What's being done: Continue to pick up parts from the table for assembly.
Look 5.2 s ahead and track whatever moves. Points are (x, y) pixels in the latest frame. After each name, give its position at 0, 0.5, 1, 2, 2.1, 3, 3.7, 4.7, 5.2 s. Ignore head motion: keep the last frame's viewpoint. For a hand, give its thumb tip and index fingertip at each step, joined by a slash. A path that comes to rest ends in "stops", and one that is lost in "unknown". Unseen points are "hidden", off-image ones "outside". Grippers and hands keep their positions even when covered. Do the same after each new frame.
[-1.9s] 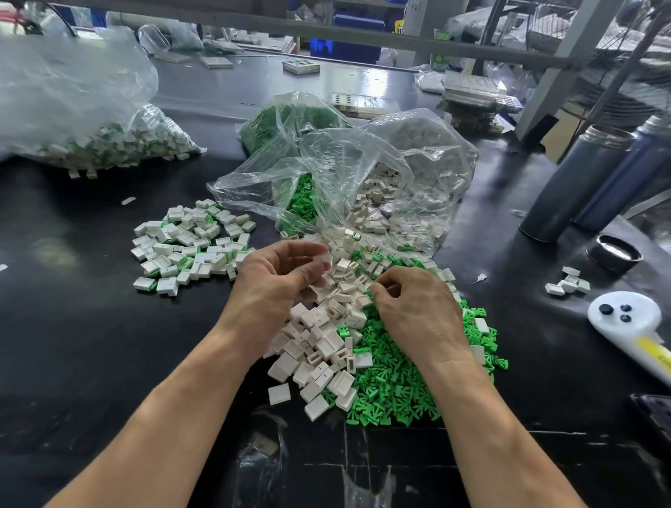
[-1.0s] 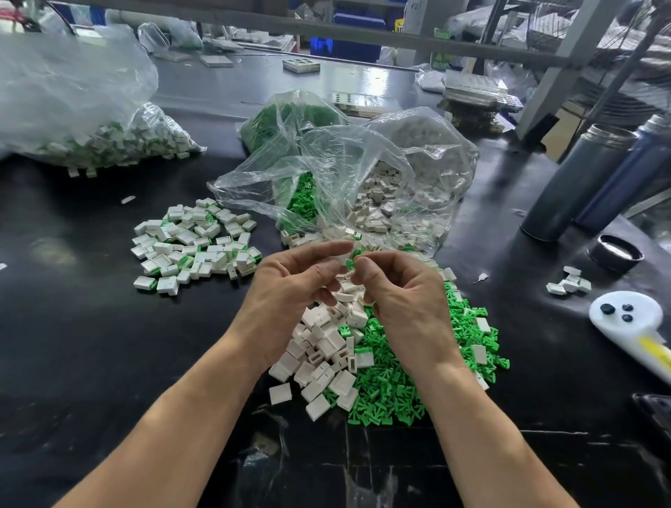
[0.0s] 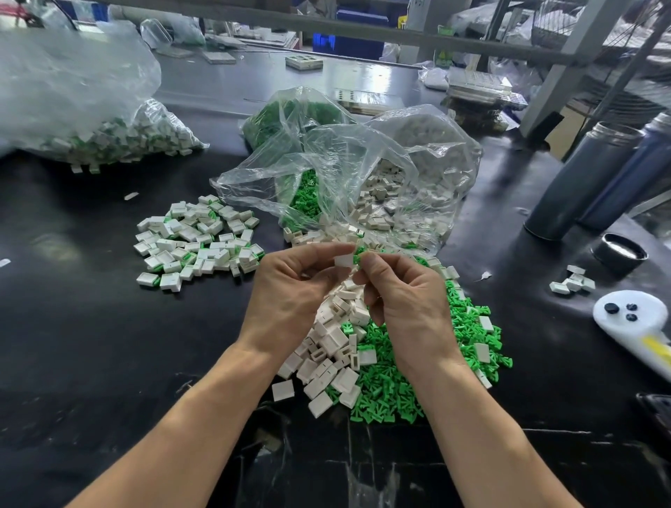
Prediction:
white plastic housing: (344, 260) (346, 259) (343, 266) (345, 269) (346, 266) (349, 273) (380, 273) stops
green plastic insert: (358, 258) (356, 256) (349, 267) hidden hidden hidden (391, 274) hidden hidden
left hand: (345, 270)/(351, 246) (348, 264)/(347, 251) (344, 269)/(347, 265) (343, 275)/(349, 271) (345, 272)/(349, 270) (350, 278)/(352, 275) (382, 282)/(383, 272) (386, 283)/(385, 269) (390, 282)/(388, 268)
right hand: (365, 255)/(359, 268) (358, 258)/(358, 260) (351, 272)/(351, 267) (352, 275)/(350, 272) (354, 273)/(352, 271) (356, 280)/(353, 279) (391, 236)/(354, 277) (391, 243)/(357, 268) (393, 242)/(354, 252)

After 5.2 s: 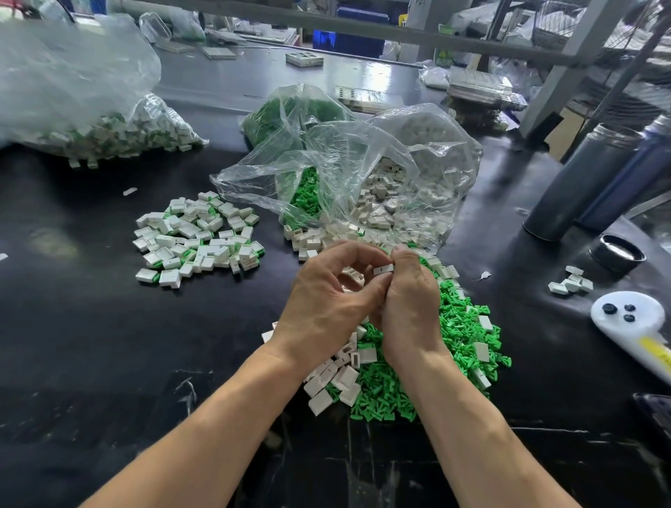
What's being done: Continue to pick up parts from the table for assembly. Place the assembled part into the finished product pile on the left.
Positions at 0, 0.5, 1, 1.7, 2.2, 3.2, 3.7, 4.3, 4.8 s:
white plastic housing: (383, 269) (382, 268) (362, 255) (357, 263) hidden hidden hidden hidden (257, 271)
white plastic housing: hidden hidden hidden hidden hidden (320, 279) (327, 271) (346, 257) (348, 264)
green plastic insert: hidden hidden hidden hidden hidden hidden hidden (380, 250) (359, 258)
left hand: (391, 280)/(389, 267) (388, 275)/(389, 266) (372, 263)/(368, 250) (368, 270)/(360, 257) (290, 263)/(282, 261) (330, 275)/(320, 277) (333, 270)/(320, 269) (353, 264)/(342, 256) (358, 272)/(352, 264)
right hand: (395, 241)/(356, 250) (396, 241)/(352, 250) (403, 229)/(369, 264) (372, 253)/(368, 263) (385, 251)/(381, 266) (391, 283)/(392, 287) (387, 288)/(391, 296) (386, 255)/(385, 245) (363, 266)/(364, 255)

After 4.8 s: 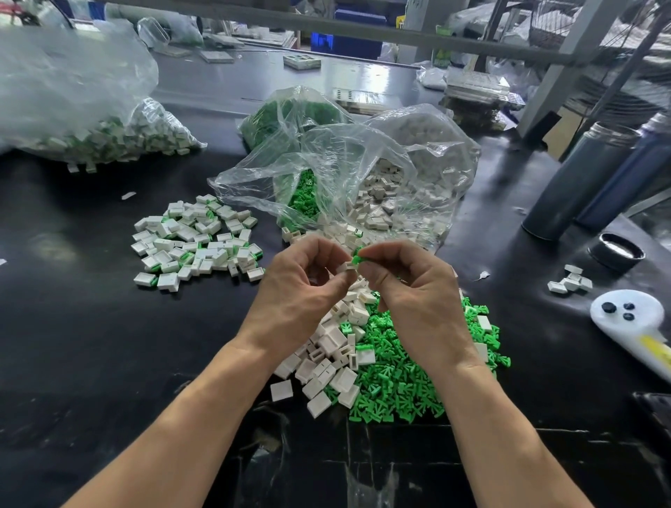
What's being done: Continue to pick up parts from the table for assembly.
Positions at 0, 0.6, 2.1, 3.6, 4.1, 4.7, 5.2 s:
white plastic housing: (345, 266) (348, 264) (342, 268) (377, 278) (375, 278) (347, 258) (348, 262)
left hand: (355, 273)/(349, 266) (352, 272)/(351, 260) (356, 274)/(352, 266) (383, 287)/(384, 277) (381, 283)/(381, 275) (354, 267)/(353, 261) (357, 272)/(351, 256)
right hand: (360, 268)/(361, 256) (357, 274)/(356, 264) (367, 259)/(356, 260) (392, 243)/(348, 256) (389, 244)/(346, 259) (355, 260)/(356, 255) (360, 258)/(361, 264)

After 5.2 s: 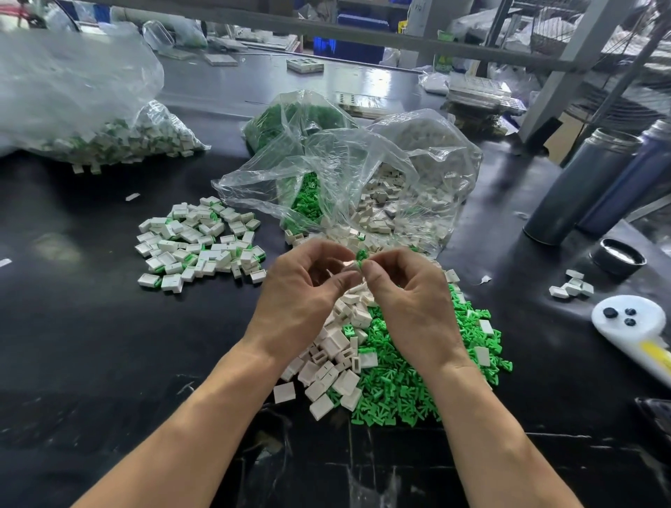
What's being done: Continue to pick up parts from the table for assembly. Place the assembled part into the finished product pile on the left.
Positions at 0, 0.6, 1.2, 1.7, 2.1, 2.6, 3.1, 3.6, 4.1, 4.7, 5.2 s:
white plastic housing: hidden hidden hidden hidden (317, 299) (327, 273) (337, 272) (336, 266) (345, 265) (349, 274) (350, 272)
green plastic insert: hidden hidden hidden hidden hidden hidden hidden hidden (372, 255) (360, 266) (360, 265)
left hand: (360, 275)/(354, 259) (298, 267)/(291, 259) (267, 263)/(259, 249) (319, 302)/(305, 310) (322, 289)/(310, 293) (331, 274)/(329, 270) (342, 280)/(348, 261) (336, 274)/(343, 256) (349, 275)/(347, 258) (357, 287)/(351, 266) (357, 278)/(355, 261)
right hand: (363, 261)/(364, 267) (382, 249)/(381, 286) (390, 256)/(397, 288) (376, 301)/(380, 303) (380, 288)/(390, 293) (380, 271)/(375, 263) (385, 266)/(382, 258) (385, 258)/(381, 252) (374, 258)/(374, 257) (365, 261)/(364, 265) (365, 264)/(364, 269)

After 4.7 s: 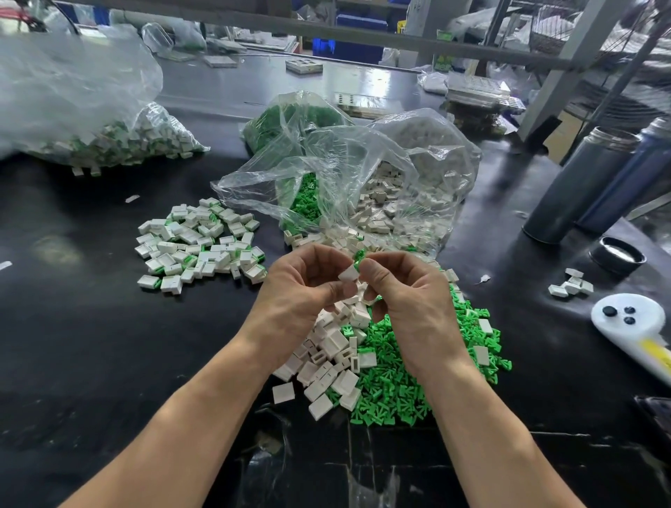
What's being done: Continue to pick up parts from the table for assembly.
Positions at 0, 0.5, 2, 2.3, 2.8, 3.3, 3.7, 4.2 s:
white plastic housing: (348, 274) (349, 272) (346, 289) (346, 270) (365, 273) (372, 274) (373, 272) (368, 269)
green plastic insert: (359, 266) (358, 265) (351, 289) (355, 269) (376, 273) (378, 270) stops
left hand: (355, 287)/(349, 266) (355, 278)/(354, 261) (337, 292)/(351, 287) (346, 279)/(350, 271) (370, 280)/(369, 275) (380, 280)/(377, 278) (379, 279)/(375, 277) (375, 275)/(369, 272)
right hand: (363, 262)/(363, 265) (363, 264)/(363, 269) (354, 298)/(354, 299) (360, 277)/(354, 277) (382, 239)/(349, 292) (388, 252)/(352, 291) (388, 253)/(351, 295) (390, 241)/(354, 290)

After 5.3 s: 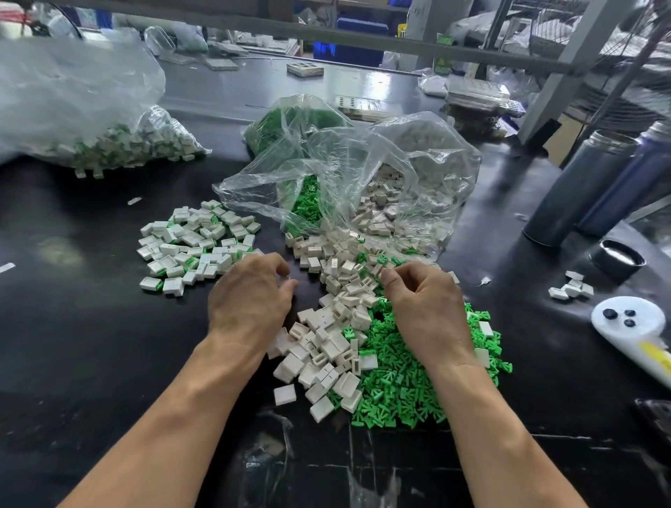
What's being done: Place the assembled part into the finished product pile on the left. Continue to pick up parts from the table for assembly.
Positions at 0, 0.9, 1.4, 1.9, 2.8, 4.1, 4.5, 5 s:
white plastic housing: hidden (330, 281) (335, 273) (345, 262) (350, 269) (351, 278) (352, 273) (354, 264)
green plastic insert: hidden hidden hidden (361, 262) (358, 270) (356, 280) (360, 274) (365, 265)
left hand: (298, 274)/(288, 264) (339, 284)/(328, 276) (346, 278)/(332, 269) (349, 267)/(342, 258) (349, 275)/(346, 267) (340, 285)/(352, 278) (345, 279)/(353, 274) (356, 269)/(355, 261)
right hand: (384, 264)/(383, 281) (371, 297)/(377, 292) (393, 264)/(391, 265) (363, 268)/(365, 256) (356, 275)/(358, 265) (359, 284)/(356, 282) (357, 281)/(354, 282) (398, 238)/(364, 263)

